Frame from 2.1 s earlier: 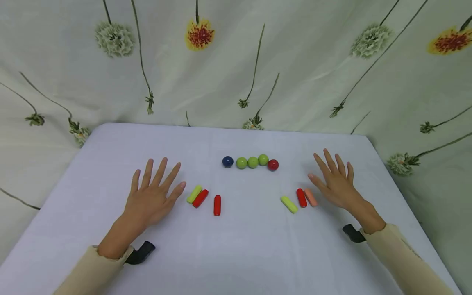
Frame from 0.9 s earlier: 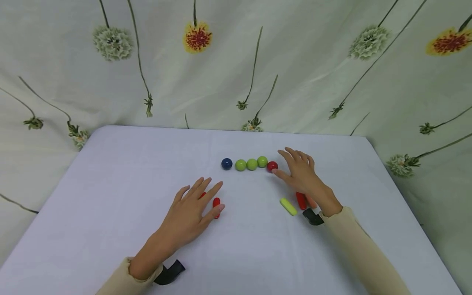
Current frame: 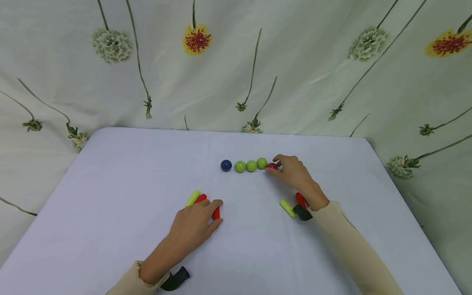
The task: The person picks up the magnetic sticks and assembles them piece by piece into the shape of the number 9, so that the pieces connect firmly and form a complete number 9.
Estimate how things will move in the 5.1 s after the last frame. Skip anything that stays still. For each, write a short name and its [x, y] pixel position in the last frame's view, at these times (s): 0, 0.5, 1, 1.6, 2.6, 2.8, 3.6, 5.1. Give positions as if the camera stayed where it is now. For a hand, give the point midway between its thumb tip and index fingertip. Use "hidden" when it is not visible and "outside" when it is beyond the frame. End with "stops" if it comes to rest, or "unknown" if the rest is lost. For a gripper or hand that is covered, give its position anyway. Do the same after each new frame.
red magnetic ball: [271, 167] [274, 170] [272, 188] [265, 200] stops
red magnetic stick: [216, 211] [215, 211] [218, 209] [219, 208] [223, 208] [225, 208] [244, 198] [249, 200]
left hand: [212, 214] [211, 215] [212, 213] [207, 212] [209, 212] [211, 211] [230, 200] [236, 201]
right hand: [260, 166] [262, 169] [260, 189] [254, 201] stops

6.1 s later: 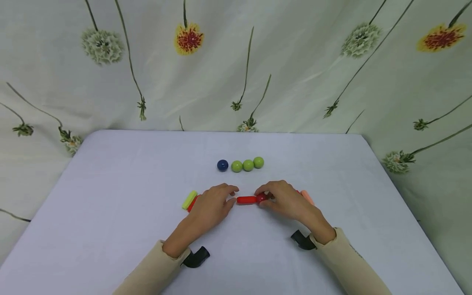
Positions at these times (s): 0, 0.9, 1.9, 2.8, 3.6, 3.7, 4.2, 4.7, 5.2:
blue magnetic ball: [223, 166] [223, 166] [222, 165] [222, 167] [222, 173] [222, 173] [225, 180] [226, 183] [229, 191]
left hand: [228, 197] [212, 162] [214, 164] [214, 165] [215, 171] [215, 172] [216, 178] [219, 182] [222, 189]

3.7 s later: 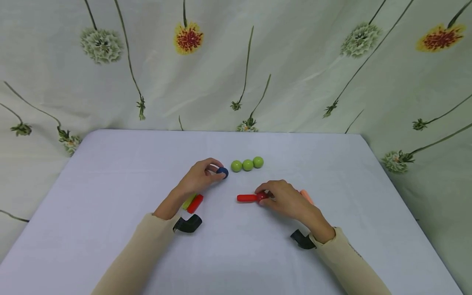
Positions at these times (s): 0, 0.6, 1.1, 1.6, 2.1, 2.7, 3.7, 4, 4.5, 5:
blue magnetic ball: [222, 173] [224, 180] [225, 183] [229, 190] [231, 194] stops
left hand: [214, 172] [216, 178] [219, 182] [221, 189] [222, 194] [222, 195] [207, 182] [196, 187] [186, 194] [183, 199]

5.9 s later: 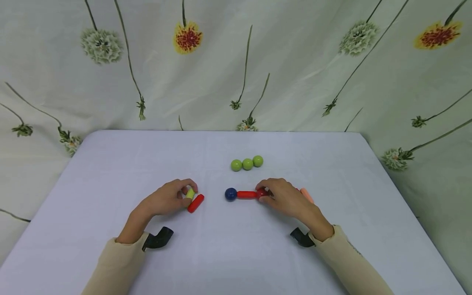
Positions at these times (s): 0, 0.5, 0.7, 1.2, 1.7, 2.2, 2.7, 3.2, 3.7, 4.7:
yellow-green magnetic stick: [190, 195] [189, 191] [188, 188] [205, 192] [219, 202] [226, 207] [228, 209] stops
left hand: [185, 197] [183, 193] [183, 190] [201, 192] [214, 202] [220, 207] [223, 208] [221, 199] stops

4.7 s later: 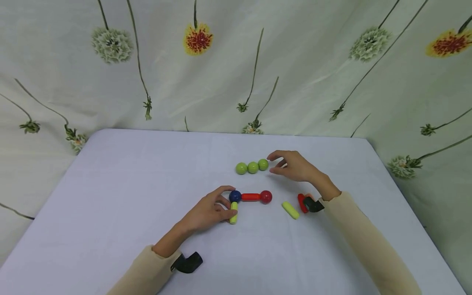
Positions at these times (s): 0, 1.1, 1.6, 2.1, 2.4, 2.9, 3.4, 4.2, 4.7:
green magnetic ball: [263, 165] [265, 166] [265, 167] [272, 165] [276, 165] [274, 171] [267, 185] [248, 213] [244, 228]
right hand: [260, 166] [255, 166] [255, 167] [261, 164] [265, 165] [261, 172] [253, 185] [236, 214] [233, 227]

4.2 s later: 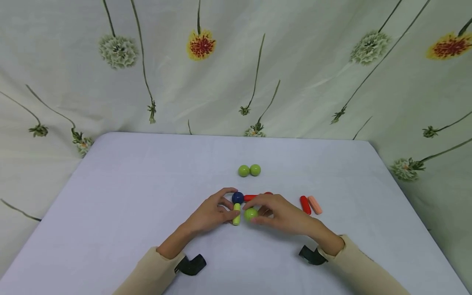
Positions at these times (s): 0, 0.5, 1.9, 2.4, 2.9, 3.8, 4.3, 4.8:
green magnetic ball: [251, 215] [247, 229] [241, 229] [241, 229] stops
right hand: [238, 215] [235, 229] [233, 228] [232, 227] [233, 226] [265, 207] [276, 210] [280, 211]

